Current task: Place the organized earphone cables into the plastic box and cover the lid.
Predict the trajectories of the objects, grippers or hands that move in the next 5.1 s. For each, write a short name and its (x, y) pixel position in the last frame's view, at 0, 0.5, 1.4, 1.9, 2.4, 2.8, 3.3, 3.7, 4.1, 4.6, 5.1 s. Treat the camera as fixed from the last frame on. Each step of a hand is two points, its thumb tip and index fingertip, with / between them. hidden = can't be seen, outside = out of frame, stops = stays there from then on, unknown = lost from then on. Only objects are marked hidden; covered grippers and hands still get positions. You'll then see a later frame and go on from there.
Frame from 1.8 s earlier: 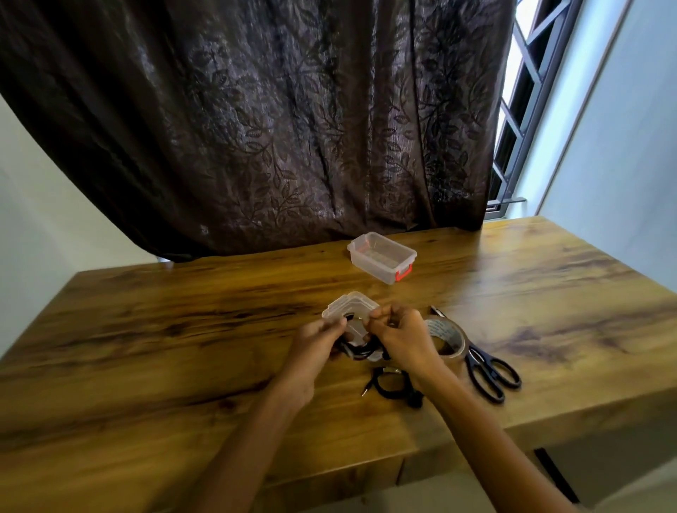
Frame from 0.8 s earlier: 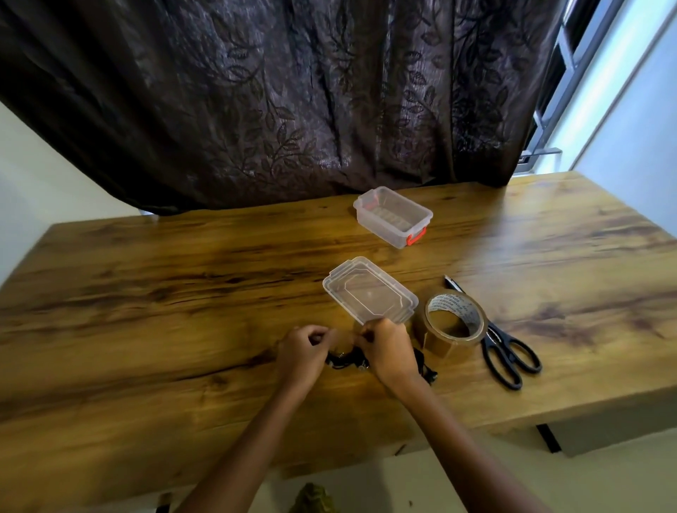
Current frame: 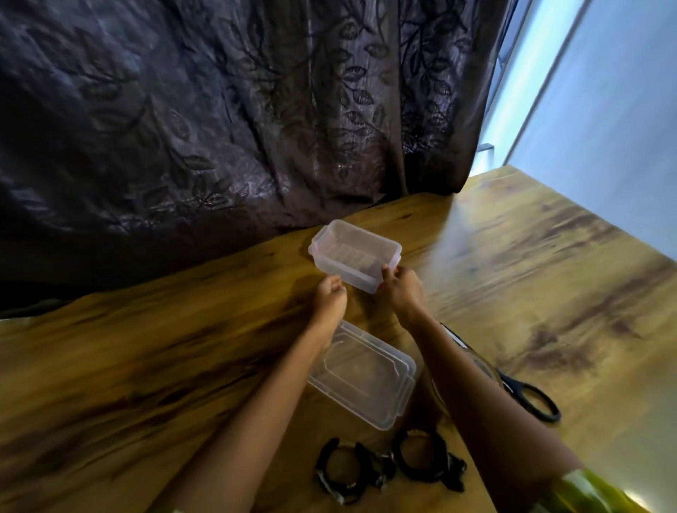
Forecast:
coiled black earphones: (348, 471) (348, 471) (348, 471) (339, 458) (341, 445) (238, 487) (246, 494) (250, 500) (263, 494) stops
coiled black earphones: (424, 456) (424, 456) (424, 456) (424, 456) (424, 456) (424, 456) (424, 456) (424, 456) (397, 450) (396, 437) (234, 431)
clear plastic box with red latches: (354, 256) (339, 262) (228, 458) (232, 480) (239, 487) (242, 485) (242, 495) (243, 494) (255, 491) stops
left hand: (342, 290)/(339, 278) (333, 289)/(332, 277) (202, 481)/(216, 472) (191, 506)/(209, 486) (191, 511)/(208, 484) (193, 506)/(214, 493) outside/(215, 477) outside/(217, 476) (201, 498)/(212, 477) (204, 499)/(208, 475) (206, 503)/outside
right hand: (385, 261)/(389, 271) (370, 278)/(366, 283) (256, 510)/(264, 507) outside/(335, 467) (343, 471)/(339, 444) outside/(238, 499) outside/(241, 501) (246, 506)/(257, 496) (397, 483)/(397, 463) (410, 469)/(400, 444) (244, 441)/(237, 430)

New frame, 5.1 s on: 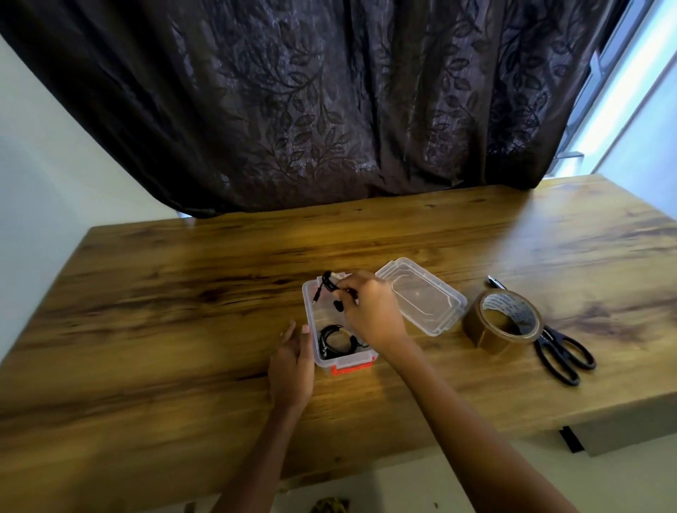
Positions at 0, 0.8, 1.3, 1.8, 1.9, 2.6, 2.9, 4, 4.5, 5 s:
coiled black earphones: (332, 288) (330, 309) (334, 307) (334, 307) (334, 307) hidden hidden hidden hidden hidden
clear plastic lid: (422, 296) (422, 296) (417, 292) (394, 258) (388, 261) (346, 317) stops
left hand: (306, 329)/(318, 341) (307, 327)/(317, 357) (306, 327)/(321, 350) (307, 327)/(310, 330) (306, 328)/(319, 335) (307, 326)/(314, 328) (321, 321)/(332, 340) (319, 322)/(321, 349) (319, 323)/(322, 351) (321, 324)/(326, 347)
right hand: (340, 290)/(335, 285) (344, 294)/(334, 292) (407, 317)/(412, 309) (407, 279)/(411, 281) (414, 268)/(412, 272) (389, 309)/(375, 312) (375, 311)/(370, 314) (374, 358)/(371, 330) (370, 366)/(370, 331) (367, 364)/(369, 333)

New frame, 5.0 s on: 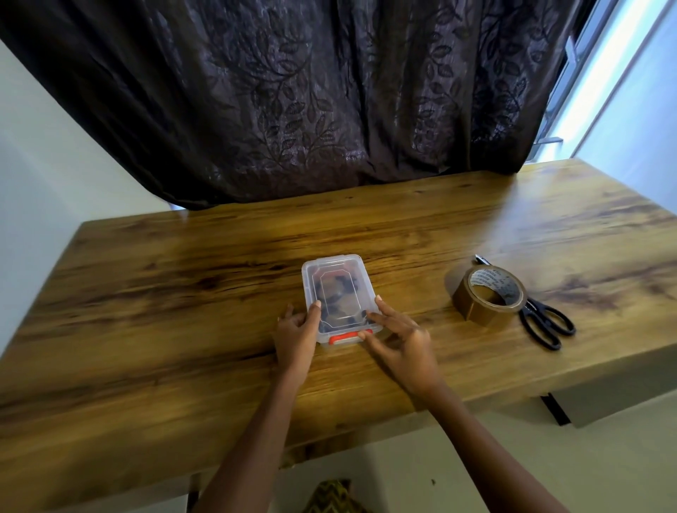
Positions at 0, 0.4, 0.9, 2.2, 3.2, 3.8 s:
clear plastic box with red latches: (341, 303) (341, 303) (341, 303) (339, 301) (503, 188) (626, 188)
clear plastic lid: (341, 297) (341, 299) (341, 299) (339, 298) (504, 185) (626, 184)
left hand: (318, 303)/(324, 324) (319, 294)/(314, 311) (326, 286)/(312, 291) (323, 286)/(319, 306) (478, 176)/(479, 194) (615, 195)/(618, 192)
right hand: (364, 336)/(365, 309) (379, 286)/(373, 283) (363, 228)/(351, 261) (373, 287)/(360, 292) (546, 193)/(538, 181) (659, 189)/(651, 182)

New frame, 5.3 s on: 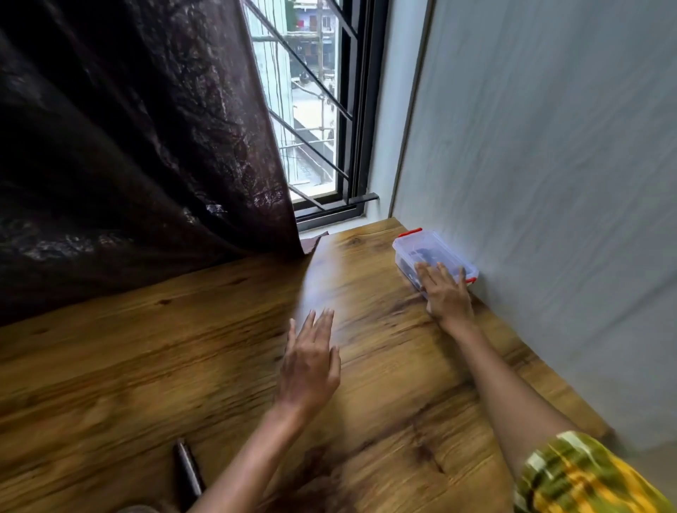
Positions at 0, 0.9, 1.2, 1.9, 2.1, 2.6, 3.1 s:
roll of brown tape: (137, 509) outside outside (394, 397) (442, 372) (457, 349) (469, 337)
black scissors: (189, 471) outside outside (474, 370) (502, 357) (506, 347) (508, 343)
left hand: (337, 340)/(330, 300) outside/(73, 499) outside/(88, 495) (418, 447)/(369, 342) (469, 412)/(421, 320) (489, 381)/(440, 306) (500, 367)/(446, 301)
right hand: (437, 296)/(422, 269) outside outside (470, 417)/(480, 383) (500, 394)/(510, 366) (511, 375)/(516, 351) (506, 371)/(506, 349)

